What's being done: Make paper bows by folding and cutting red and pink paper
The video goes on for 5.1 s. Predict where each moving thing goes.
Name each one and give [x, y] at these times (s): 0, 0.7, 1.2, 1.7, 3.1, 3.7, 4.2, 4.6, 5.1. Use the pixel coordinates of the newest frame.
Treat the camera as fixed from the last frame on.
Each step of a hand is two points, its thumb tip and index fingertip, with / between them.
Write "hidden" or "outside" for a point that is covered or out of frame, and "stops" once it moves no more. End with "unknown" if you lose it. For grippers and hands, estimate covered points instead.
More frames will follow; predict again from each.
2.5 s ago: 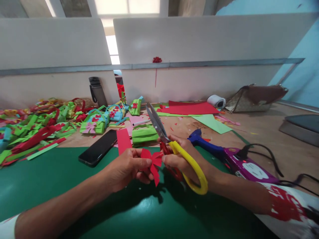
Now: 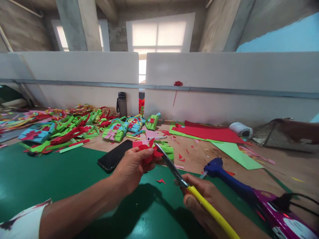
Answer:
red paper bow cutout: [151, 150] [160, 169] [161, 170] [156, 155] [174, 192] [175, 193] [177, 192] stops
yellow and orange handled scissors: [188, 189] [195, 145] [184, 149] stops
blue hot glue gun: [226, 177] [226, 177] [226, 177] [226, 177] [226, 177] [226, 177] [226, 177] [215, 170] [219, 169]
left hand: [156, 150]/[154, 150] [162, 165]/[158, 166] [161, 171]/[156, 170] [156, 159]/[153, 157] [175, 188]/[173, 200] [176, 188]/[174, 199] [162, 193]/[164, 199] [170, 208]/[172, 206] [172, 215]/[173, 212]
right hand: [181, 193]/[176, 191] [187, 145]/[190, 140] [182, 143]/[183, 139] outside [182, 188]/[186, 193] [182, 188]/[183, 192] [193, 179]/[190, 177] [222, 181]/[220, 170] [227, 177]/[221, 165]

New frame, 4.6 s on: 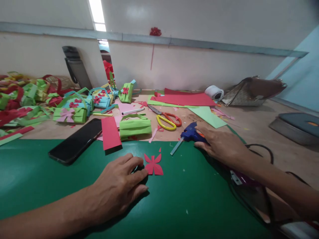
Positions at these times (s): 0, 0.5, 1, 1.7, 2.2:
blue hot glue gun: [192, 134] [196, 133] [203, 125] [199, 157] [207, 158]
left hand: [146, 183]/[150, 177] [149, 187]/[151, 182] [152, 189]/[147, 185] [156, 192]/[154, 178] [157, 191]/[154, 183]
right hand: [197, 142]/[196, 133] [201, 138]/[197, 128] [201, 138]/[205, 150] [212, 187]/[199, 183] [218, 186]/[198, 174]

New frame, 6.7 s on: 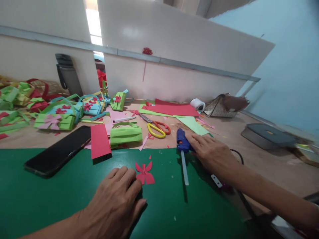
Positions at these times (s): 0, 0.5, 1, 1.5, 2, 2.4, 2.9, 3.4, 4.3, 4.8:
blue hot glue gun: [183, 141] [184, 150] [178, 140] stops
left hand: [140, 195]/[139, 195] [141, 194]/[136, 198] [141, 197]/[136, 198] [142, 199]/[145, 184] [141, 196]/[144, 186] [141, 196]/[143, 189] [141, 196]/[143, 189] [141, 196]/[142, 189] [136, 170]/[138, 182] [137, 167]/[136, 179]
right hand: [194, 146]/[185, 135] [184, 158]/[178, 152] [153, 171]/[150, 166] [148, 170]/[149, 166] [149, 169]/[146, 170] [148, 172]/[142, 173] [148, 175]/[144, 177] [147, 173]/[148, 173] [139, 166]/[147, 166] [139, 166]/[146, 169]

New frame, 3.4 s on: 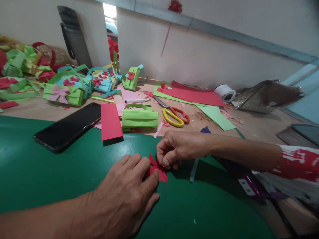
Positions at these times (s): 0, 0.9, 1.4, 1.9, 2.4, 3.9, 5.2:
red paper bow cutout: [158, 170] [160, 166] [160, 166] [159, 166] [160, 166] stops
left hand: [156, 191]/[156, 182] [153, 164]/[155, 177] [155, 160]/[153, 174] [153, 159]/[151, 177] [153, 160]/[151, 177] [163, 201]/[164, 182] [161, 196]/[162, 187]
right hand: [165, 167]/[166, 167] [158, 159]/[166, 161] [158, 160]/[166, 165] [158, 154]/[169, 162] [174, 172]/[167, 165] [170, 167]/[168, 168] [170, 172]/[163, 173]

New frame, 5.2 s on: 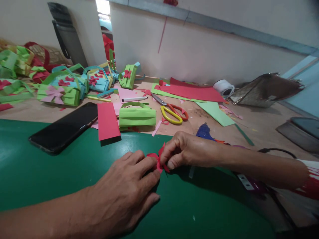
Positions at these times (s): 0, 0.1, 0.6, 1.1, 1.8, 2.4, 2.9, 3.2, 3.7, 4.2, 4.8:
red paper bow cutout: [159, 161] [159, 161] [159, 162] [158, 162] [159, 162] [160, 162] [161, 162] [162, 162] [162, 161] [165, 161] [165, 159]
left hand: [159, 194]/[161, 184] [159, 194]/[161, 185] [159, 194]/[161, 184] [159, 194]/[162, 183] [158, 194]/[161, 184] [160, 194]/[162, 181] [163, 194]/[161, 181] [165, 194]/[164, 179] [166, 194]/[169, 172] [171, 192]/[169, 173] [169, 190]/[170, 172]
right hand: [168, 170]/[161, 171] [168, 171]/[161, 171] [168, 170]/[167, 169] [167, 167]/[169, 169] [169, 167]/[172, 170] [173, 166]/[175, 169] [174, 167]/[171, 169] [172, 169]/[171, 170] [172, 168]/[173, 169] [174, 163]/[174, 165] [182, 175]/[171, 177]

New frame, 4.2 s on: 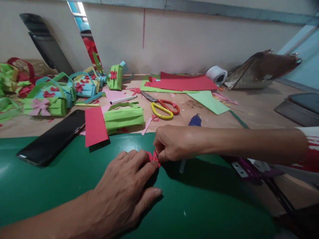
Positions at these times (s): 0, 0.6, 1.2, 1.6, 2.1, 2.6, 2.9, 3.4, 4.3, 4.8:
red paper bow cutout: [154, 159] [154, 156] [150, 154] [150, 155] [147, 159] [148, 159] [150, 162] [133, 161] [134, 157] [136, 164]
left hand: [160, 189]/[159, 170] [157, 188]/[159, 169] [148, 176]/[154, 165] [150, 178]/[153, 168] [140, 150]/[143, 155] [138, 153]/[143, 141] [138, 158]/[142, 153] [128, 150]/[117, 166] [131, 165]/[134, 169] [134, 162]/[137, 171]
right hand: [162, 160]/[163, 161] [172, 170]/[162, 174] [170, 166]/[159, 168] [171, 167]/[155, 166] [173, 164]/[157, 166] [174, 164]/[158, 167] [167, 149]/[159, 155] [154, 176]/[157, 176] [145, 157]/[145, 165] [144, 157]/[145, 166]

